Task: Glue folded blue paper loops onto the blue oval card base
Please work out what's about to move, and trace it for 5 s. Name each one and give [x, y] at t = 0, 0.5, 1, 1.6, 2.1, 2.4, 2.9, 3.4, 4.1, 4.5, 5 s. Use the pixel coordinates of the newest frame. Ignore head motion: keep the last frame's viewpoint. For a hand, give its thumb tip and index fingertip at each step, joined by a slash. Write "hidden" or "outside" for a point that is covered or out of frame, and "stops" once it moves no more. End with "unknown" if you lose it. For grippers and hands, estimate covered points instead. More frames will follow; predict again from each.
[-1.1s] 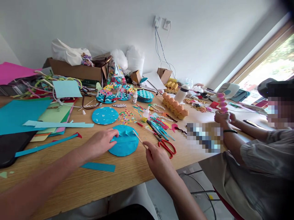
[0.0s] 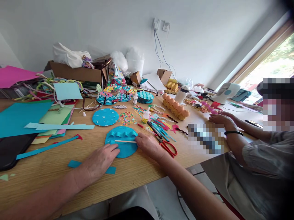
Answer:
thin wooden stick: [126, 142] [128, 134] [131, 131] [130, 132] [131, 131] [128, 133] [138, 132] [131, 143] [129, 144] [127, 144] [126, 146]
blue paper strip folded into loops: [121, 140] [123, 138] [126, 136] [126, 137] [127, 137] [126, 137] [126, 139] [125, 139] [123, 140] stops
left hand: [112, 154]/[119, 156] [115, 141]/[119, 139] [123, 134]/[125, 137] [125, 136]/[123, 138] [125, 137]/[123, 139] [125, 137]/[122, 139] [123, 139]/[121, 139] [121, 140]/[121, 140] [122, 140]/[120, 142] [122, 140]/[121, 142] [121, 139]/[122, 142]
right hand: [138, 141]/[137, 144] [133, 139]/[133, 143] [135, 137]/[135, 142] [136, 140]/[134, 142] [136, 140]/[135, 142] [136, 140]/[134, 142] [142, 140]/[139, 146] [137, 157]/[131, 151] [135, 158]/[131, 154] [134, 159]/[129, 156] [133, 161]/[129, 159]

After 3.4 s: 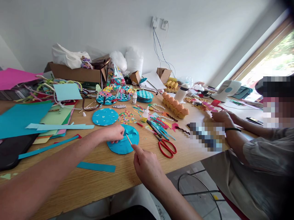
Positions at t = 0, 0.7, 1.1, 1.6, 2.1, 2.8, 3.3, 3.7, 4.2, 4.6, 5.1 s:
thin wooden stick: [130, 142] [128, 143] [127, 143] [126, 145] [126, 146] [126, 147] [118, 144] [118, 144] [119, 145] stops
blue paper strip folded into loops: [124, 138] [123, 139] [123, 140] [122, 140] [122, 141] [119, 139] stops
left hand: [121, 139]/[121, 140] [122, 139]/[120, 141] [121, 139]/[121, 141] [121, 138]/[122, 141] [122, 137]/[123, 140] [111, 136]/[113, 137] [110, 139]/[112, 140] [110, 141]/[113, 141] [109, 141]/[114, 137] [109, 143]/[113, 137] [104, 144]/[110, 143]
right hand: [137, 155]/[131, 150] [135, 156]/[130, 153] [134, 157]/[129, 155] [133, 159]/[129, 157] [131, 160]/[127, 158] [130, 157]/[124, 150] [123, 158]/[119, 153] [124, 158]/[120, 157] [121, 158]/[119, 155] [121, 159]/[119, 156] [124, 157]/[119, 152]

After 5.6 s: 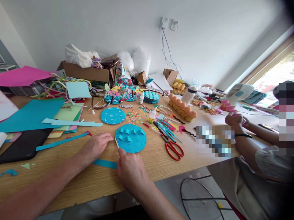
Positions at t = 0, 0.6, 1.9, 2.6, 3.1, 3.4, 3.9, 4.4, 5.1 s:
thin wooden stick: [117, 145] [119, 145] [126, 146] [134, 147] [133, 147] [135, 146] [145, 133] [140, 128] [141, 128]
left hand: [106, 140]/[114, 141] [107, 141]/[116, 140] [114, 147]/[123, 148] [120, 150]/[129, 150] [120, 152]/[130, 153] [121, 152]/[129, 153] [119, 153]/[130, 150] [124, 153]/[133, 148] [125, 152]/[133, 148]
right hand: [123, 161]/[119, 157] [124, 160]/[120, 157] [130, 161]/[126, 156] [140, 161]/[135, 157] [137, 161]/[132, 157] [139, 157]/[135, 154] [149, 141]/[145, 139] [142, 139]/[139, 142] [143, 139]/[139, 140]

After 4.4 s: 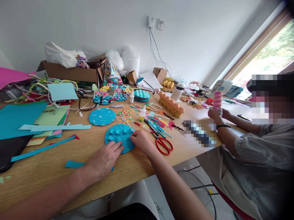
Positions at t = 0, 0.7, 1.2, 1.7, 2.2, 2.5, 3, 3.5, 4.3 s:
blue paper strip folded into loops: [118, 139] [118, 139] [118, 139] [125, 138] [126, 138] [127, 138] stops
left hand: [115, 153]/[124, 148] [116, 152]/[125, 148] [115, 153]/[124, 149] [121, 138]/[126, 137] [126, 137]/[127, 141] [125, 137]/[126, 141] stops

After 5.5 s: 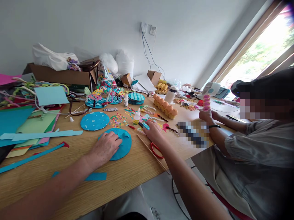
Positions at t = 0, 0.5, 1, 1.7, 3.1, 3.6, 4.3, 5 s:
glue bottle with yellow label: [137, 117] [136, 115] [146, 130] [144, 138] [149, 136] [146, 135] [148, 135] [133, 135]
blue paper strip folded into loops: [123, 141] [123, 141] [115, 145] hidden [125, 142] [124, 143] [125, 144] [120, 143]
left hand: [117, 146]/[119, 146] [119, 146]/[121, 146] [118, 137]/[120, 135] [134, 142]/[136, 140] [120, 144]/[123, 144] [120, 144]/[123, 144] [121, 144]/[125, 146] [116, 142]/[117, 146]
right hand: [144, 129]/[144, 125] [135, 121]/[136, 118] [145, 136]/[145, 133] [144, 143]/[150, 137] [146, 135]/[150, 135] [142, 134]/[146, 134] [143, 134]/[147, 134] [127, 137]/[132, 135]

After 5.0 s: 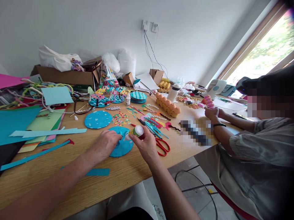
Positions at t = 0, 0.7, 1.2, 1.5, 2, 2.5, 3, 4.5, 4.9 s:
glue bottle with yellow label: [135, 133] [130, 132] [129, 131] stops
left hand: [119, 140]/[119, 143] [117, 141]/[120, 143] [117, 141]/[120, 143] [116, 141]/[119, 144] [117, 141]/[120, 144] [116, 142]/[122, 144] [118, 145]/[123, 147] stops
right hand: [129, 134]/[134, 132] [125, 133]/[130, 133] [124, 133]/[129, 133] stops

